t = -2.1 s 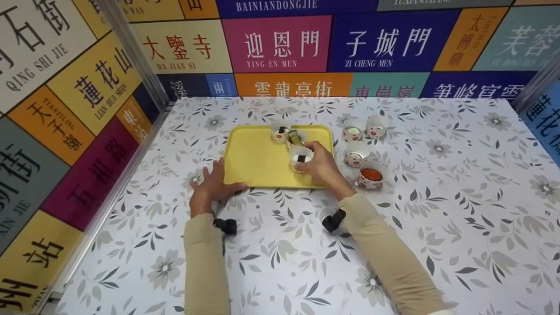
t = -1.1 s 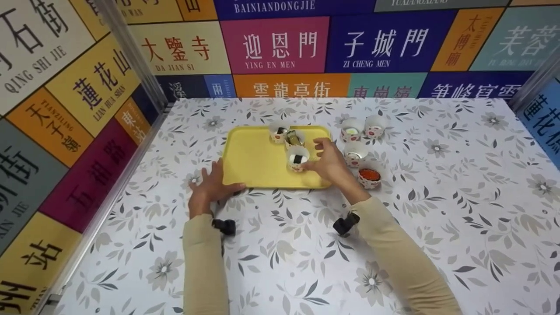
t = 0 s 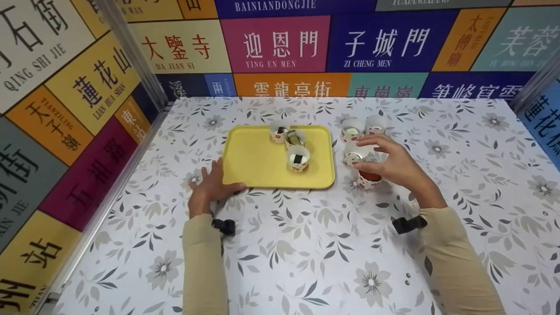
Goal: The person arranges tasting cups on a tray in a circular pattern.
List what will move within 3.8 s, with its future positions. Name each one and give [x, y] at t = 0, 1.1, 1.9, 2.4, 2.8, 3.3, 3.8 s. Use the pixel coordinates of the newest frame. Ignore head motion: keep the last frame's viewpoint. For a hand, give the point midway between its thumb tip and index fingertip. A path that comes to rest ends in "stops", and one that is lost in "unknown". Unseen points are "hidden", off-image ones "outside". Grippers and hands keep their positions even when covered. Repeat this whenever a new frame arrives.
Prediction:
paper cup with orange-red roe: [370, 176] [370, 176] [370, 175] [370, 175] [369, 176] [362, 173] [353, 172]
right hand: [359, 151] [376, 169] [374, 171] [373, 171] [373, 172] [366, 169] [356, 168]

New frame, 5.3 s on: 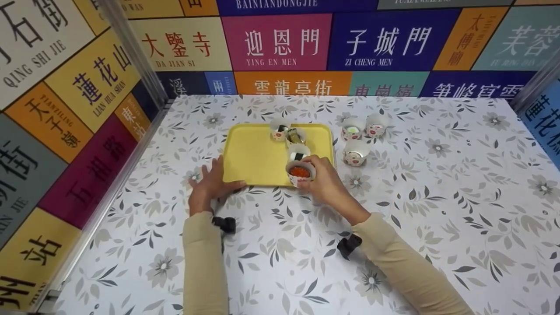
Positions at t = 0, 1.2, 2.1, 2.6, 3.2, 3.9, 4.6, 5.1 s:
paper cup with orange-red roe: [300, 173] [285, 171] stops
right hand: [306, 169] [292, 165] [306, 159] [335, 143] [356, 135] [359, 139] stops

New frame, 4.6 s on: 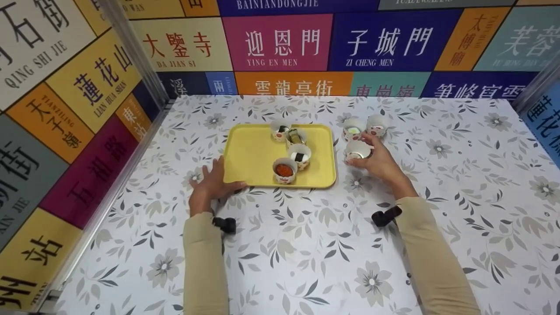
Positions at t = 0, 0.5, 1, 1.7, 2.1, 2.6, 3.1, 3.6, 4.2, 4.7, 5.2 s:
paper cup with white food: [358, 152] [358, 152] [350, 149] [329, 138] [305, 138] [279, 141] [265, 151] [262, 159] [261, 162] stops
right hand: [360, 143] [362, 143] [354, 140] [332, 131] [308, 131] [281, 134] [267, 144] [266, 152] [266, 157] [266, 155] [285, 138]

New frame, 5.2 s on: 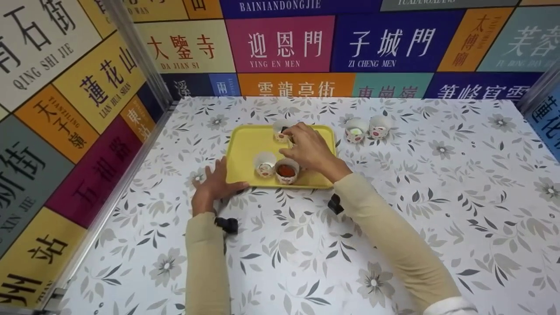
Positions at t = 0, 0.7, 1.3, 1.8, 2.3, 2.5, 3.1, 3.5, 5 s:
paper cup with red-dotted white food: [379, 128] [379, 128] [379, 128] [379, 128] [381, 127] [380, 127] [382, 128] [385, 122] [348, 114]
right hand: [287, 139] [329, 124] [363, 121] [382, 116] [387, 117] [387, 117] [390, 118] [390, 114] [352, 109]

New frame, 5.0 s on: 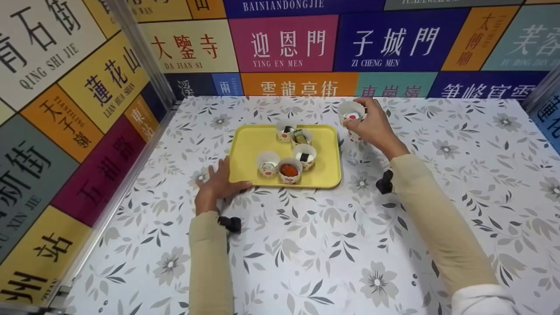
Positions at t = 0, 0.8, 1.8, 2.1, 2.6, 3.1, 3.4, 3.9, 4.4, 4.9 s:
paper cup with red-dotted white food: [352, 114] [318, 118] [280, 123] [273, 126] [271, 130] [266, 137] [262, 141] [261, 144] stops
right hand: [355, 108] [321, 113] [282, 117] [276, 121] [274, 124] [270, 131] [267, 134] [267, 137] [266, 139] [276, 121]

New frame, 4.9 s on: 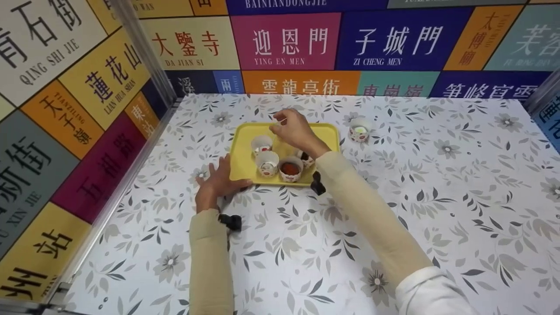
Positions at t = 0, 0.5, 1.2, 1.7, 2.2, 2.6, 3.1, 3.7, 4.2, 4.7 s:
paper cup with pale green food: [360, 129] [360, 129] [360, 129] [360, 129] [360, 129] [361, 128] [360, 128] [356, 125] [341, 120] [325, 117]
right hand: [277, 120] [300, 109] [341, 109] [358, 112] [364, 117] [368, 119] [366, 121] [360, 118] [345, 113] [329, 111]

